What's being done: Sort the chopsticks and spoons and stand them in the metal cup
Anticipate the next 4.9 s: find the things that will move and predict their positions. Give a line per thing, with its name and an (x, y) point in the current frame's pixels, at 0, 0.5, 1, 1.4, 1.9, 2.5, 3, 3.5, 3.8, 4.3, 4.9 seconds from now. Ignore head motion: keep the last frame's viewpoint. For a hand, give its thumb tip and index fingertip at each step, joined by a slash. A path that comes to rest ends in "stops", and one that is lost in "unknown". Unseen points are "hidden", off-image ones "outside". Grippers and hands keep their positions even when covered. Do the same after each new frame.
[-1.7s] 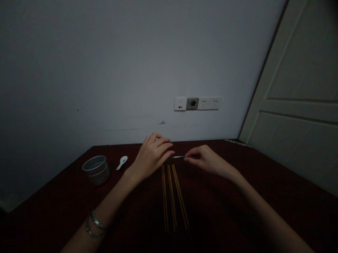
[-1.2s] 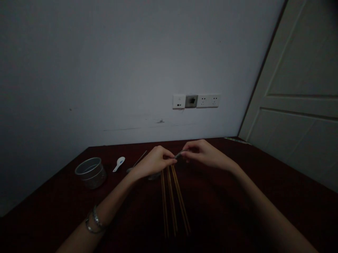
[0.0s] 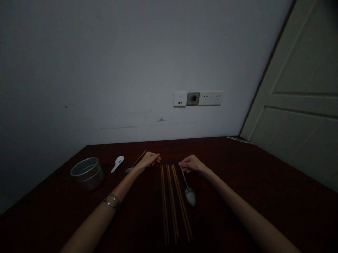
metal spoon with long thin handle: (136, 162) (136, 162) (136, 162) (136, 162) (136, 162) (137, 161) (138, 160) (139, 156) (148, 148) (172, 153) (179, 167)
left hand: (160, 154)/(161, 160) (158, 156)/(160, 162) (158, 157)/(160, 162) (159, 157)/(160, 162) (152, 147)/(153, 150) (138, 160)/(138, 159) (138, 161)/(139, 159) (140, 156)/(140, 156) (149, 149)/(149, 149) (168, 157)/(171, 156) (183, 162)/(181, 163)
right hand: (178, 164)/(180, 167) (178, 168)/(181, 169) (179, 168)/(182, 168) (181, 161)/(185, 164) (189, 155)/(189, 160) (188, 156)/(189, 163) (187, 158)/(188, 163) (187, 158)/(188, 163) (184, 151)/(184, 155) (179, 143)/(177, 146) (182, 142)/(181, 144)

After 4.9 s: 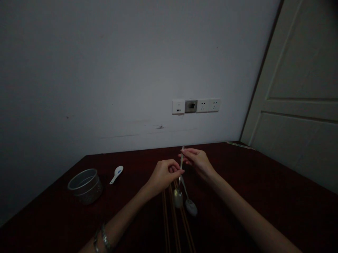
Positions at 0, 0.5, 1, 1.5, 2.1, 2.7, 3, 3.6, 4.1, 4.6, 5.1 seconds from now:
metal spoon with long thin handle: (180, 177) (195, 181) (197, 191) (197, 193) (199, 198) stops
left hand: (183, 172)/(181, 172) (169, 158)/(170, 165) (156, 159)/(158, 166) (156, 159)/(159, 168) (156, 159)/(159, 169) (156, 160)/(159, 170) (156, 160)/(159, 171) (157, 161)/(160, 171) (156, 168)/(158, 165) (131, 174)/(133, 170) (114, 186)/(114, 184)
right hand: (182, 150)/(181, 152) (188, 158)/(189, 159) (189, 168)/(191, 171) (187, 172)/(192, 174) (188, 177)/(193, 178) (188, 178)/(193, 178) (189, 177)/(193, 178) (192, 159)/(195, 166) (197, 161)/(198, 167) (197, 163)/(198, 169) (197, 164)/(198, 170)

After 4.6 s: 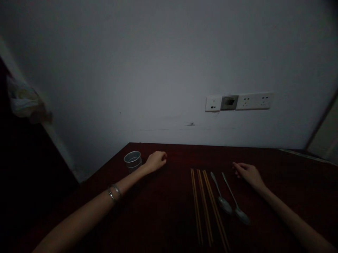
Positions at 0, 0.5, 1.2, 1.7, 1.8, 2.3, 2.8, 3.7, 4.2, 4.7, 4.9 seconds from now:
white ceramic soup spoon: (153, 158) (153, 158) (153, 158) (162, 151) (166, 150) (194, 165) (208, 183) (212, 182) (228, 171) (241, 186) (240, 187)
left hand: (165, 160)/(166, 158) (152, 167)/(152, 166) (151, 165)/(151, 167) (157, 148)/(159, 149) (161, 146)/(162, 147) (191, 152)/(191, 156) (202, 165)/(205, 170) (205, 158)/(211, 157) (190, 149)/(191, 154) (178, 150)/(180, 156) (179, 150)/(180, 157)
right hand: (233, 163)/(233, 170) (233, 165)/(234, 171) (233, 165)/(233, 171) (229, 161)/(230, 167) (226, 158)/(226, 163) (205, 160)/(200, 157) (208, 176)/(200, 171) (206, 166)/(206, 164) (224, 157)/(226, 159) (233, 170)/(238, 176) (232, 172)/(238, 177)

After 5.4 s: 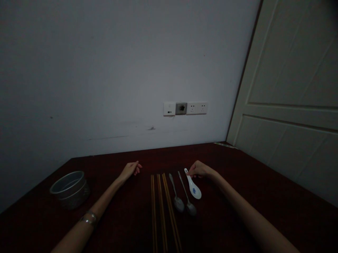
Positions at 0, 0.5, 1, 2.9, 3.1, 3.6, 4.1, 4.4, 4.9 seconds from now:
metal cup: (70, 190) (70, 190) (70, 190) (70, 190) (70, 190) (69, 194) (71, 193) (81, 185) (138, 159)
left hand: (140, 161)/(141, 168) (140, 161)/(141, 168) (140, 161)/(141, 168) (105, 152)/(109, 152) (75, 164)/(71, 153) (67, 195)/(56, 177) (76, 189)/(70, 179) (86, 179)/(80, 172) (140, 155)/(135, 150)
right hand: (186, 174)/(191, 177) (187, 174)/(190, 177) (187, 174)/(191, 177) (199, 168)/(199, 165) unknown

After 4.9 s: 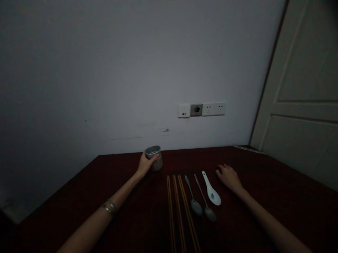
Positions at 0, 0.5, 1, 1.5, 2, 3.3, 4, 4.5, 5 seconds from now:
metal cup: (154, 158) (178, 157) (183, 159) stops
left hand: (157, 155)/(152, 150) (182, 155)/(176, 149) (187, 159)/(181, 151) (187, 161)/(178, 150) (187, 163)/(175, 148) (155, 161)/(157, 163) (166, 180)/(162, 183) (171, 188)/(166, 188) (172, 185)/(167, 185)

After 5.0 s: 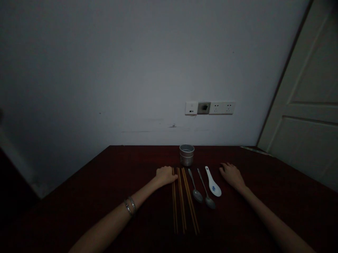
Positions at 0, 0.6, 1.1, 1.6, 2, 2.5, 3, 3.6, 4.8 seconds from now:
pair of wooden chopsticks: (174, 200) (172, 199) (170, 184) (177, 169) (177, 170) (179, 167) (179, 167) (180, 164) (185, 167)
left hand: (176, 175)/(171, 175) (175, 174)/(171, 175) (174, 158)/(170, 161) (178, 144)/(175, 148) (178, 145)/(175, 149) (182, 142)/(179, 144) (181, 143)/(183, 144) (183, 144)/(187, 146) (189, 149)/(191, 152)
right hand: (221, 168)/(222, 164) (221, 168)/(221, 164) (217, 154)/(215, 151) (175, 159)/(174, 159) (174, 157)/(173, 160) (178, 158)/(174, 158) (178, 160)/(174, 159) (188, 141)/(185, 136) (189, 144)/(185, 142)

